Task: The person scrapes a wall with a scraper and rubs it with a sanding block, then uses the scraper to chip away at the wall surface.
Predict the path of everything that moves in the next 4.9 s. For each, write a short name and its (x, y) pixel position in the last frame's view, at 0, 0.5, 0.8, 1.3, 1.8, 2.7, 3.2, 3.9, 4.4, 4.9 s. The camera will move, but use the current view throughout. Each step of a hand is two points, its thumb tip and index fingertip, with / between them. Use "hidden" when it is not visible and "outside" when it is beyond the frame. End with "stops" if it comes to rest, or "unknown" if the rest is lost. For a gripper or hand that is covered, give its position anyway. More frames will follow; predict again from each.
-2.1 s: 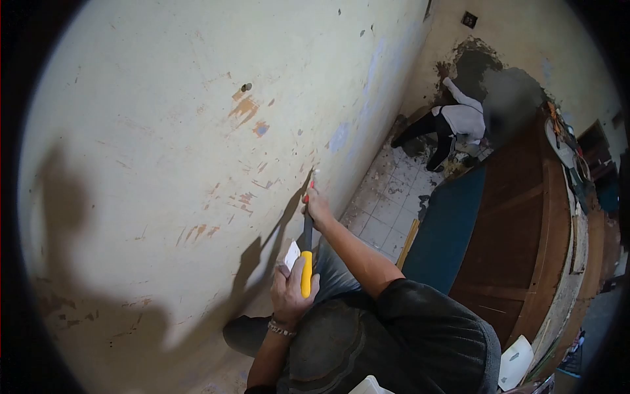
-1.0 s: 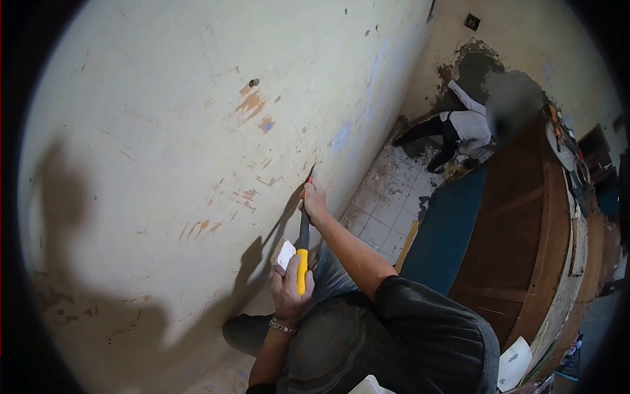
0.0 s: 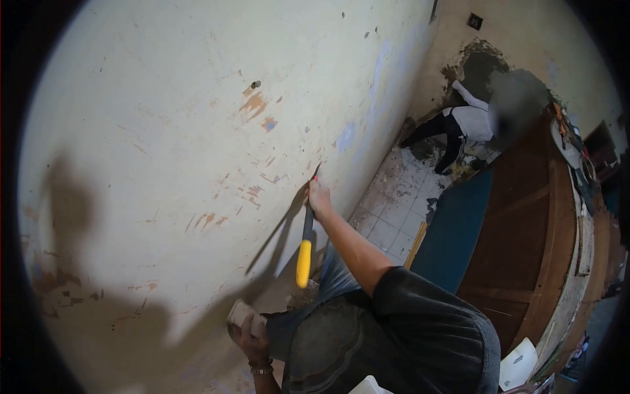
long scraper with yellow grip: (309, 223) (294, 237) (299, 244) (292, 246) (297, 243) (313, 223) (312, 223) (307, 214) (303, 220) (323, 211)
white sanding block: (246, 318) (229, 362) (229, 367) (226, 368) (228, 369) (234, 375) (232, 367) (235, 367) (230, 365) (230, 363)
left hand: (262, 325)/(251, 316) (231, 362)/(227, 359) (230, 366)/(227, 364) (226, 367)/(221, 365) (228, 369)/(224, 366) (235, 375)/(230, 372) (233, 366)/(229, 363) (236, 367)/(232, 364) (229, 364)/(226, 361) (230, 363)/(227, 360)
right hand: (310, 181)/(307, 183) (301, 196)/(297, 196) (300, 203)/(295, 205) (296, 199)/(302, 185) (297, 199)/(305, 183) (311, 179)/(319, 160) (303, 179)/(311, 158) (304, 170)/(314, 152) (299, 177)/(309, 157) (309, 178)/(311, 156)

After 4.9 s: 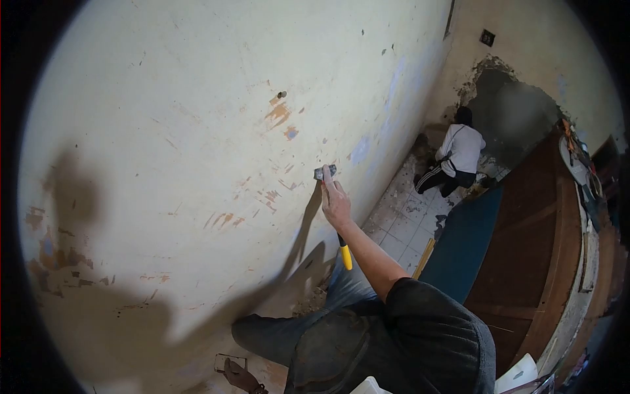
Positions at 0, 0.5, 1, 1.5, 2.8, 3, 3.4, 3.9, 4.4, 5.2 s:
long scraper with yellow grip: (336, 220) (332, 218) (336, 219) (331, 217) (333, 223) (319, 227) (320, 228) (317, 229) (317, 232) (314, 227)
white sanding block: (230, 363) (238, 373) (236, 367) (241, 374) (238, 364) stops
left hand: (231, 363)/(228, 360) (239, 370)/(236, 369) (236, 365)/(233, 363) (241, 371)/(240, 371) (237, 362)/(235, 359) (236, 362)/(234, 358) (239, 361)/(234, 359) (239, 363)/(236, 360) stops

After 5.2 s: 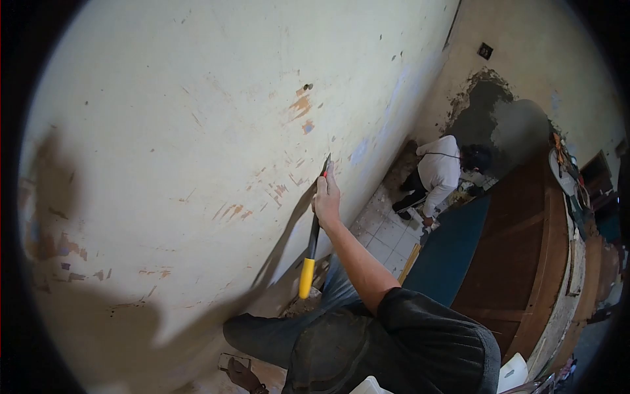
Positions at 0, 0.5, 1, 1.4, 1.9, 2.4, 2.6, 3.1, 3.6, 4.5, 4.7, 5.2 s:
long scraper with yellow grip: (316, 225) (334, 222) (325, 223) (314, 233) (322, 222) (326, 216) (324, 221) (340, 179) (332, 224) (305, 262) (303, 267) (313, 259)
white sanding block: (234, 363) (237, 369) (229, 360) (234, 361) (234, 356) (234, 351) (233, 351) (239, 347) (243, 347) (280, 304) (296, 288) (310, 280)
right hand: (322, 178)/(333, 162) (327, 180)/(335, 160) (326, 179)/(332, 164) (308, 191)/(320, 170) (317, 181)/(328, 160) (325, 169)/(335, 150) (321, 177)/(334, 156) (323, 137)/(331, 110) (313, 178)/(321, 153) (298, 218)/(305, 194) (291, 233)/(303, 203) (321, 283)/(309, 265)

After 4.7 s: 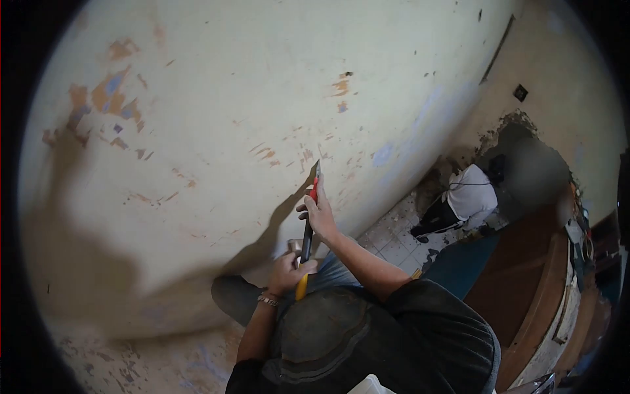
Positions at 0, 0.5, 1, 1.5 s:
long scraper with yellow grip: (308, 231) (319, 223) (306, 235) (346, 193)
white sanding block: (296, 251) (311, 243) (292, 262) (264, 273)
left hand: (308, 262)/(301, 256) (317, 264)/(313, 255) (302, 275)/(296, 269) (272, 281)/(271, 279)
right hand: (306, 196)/(323, 176) (321, 248)/(314, 232) (309, 238)/(304, 219) (331, 196)/(327, 182)

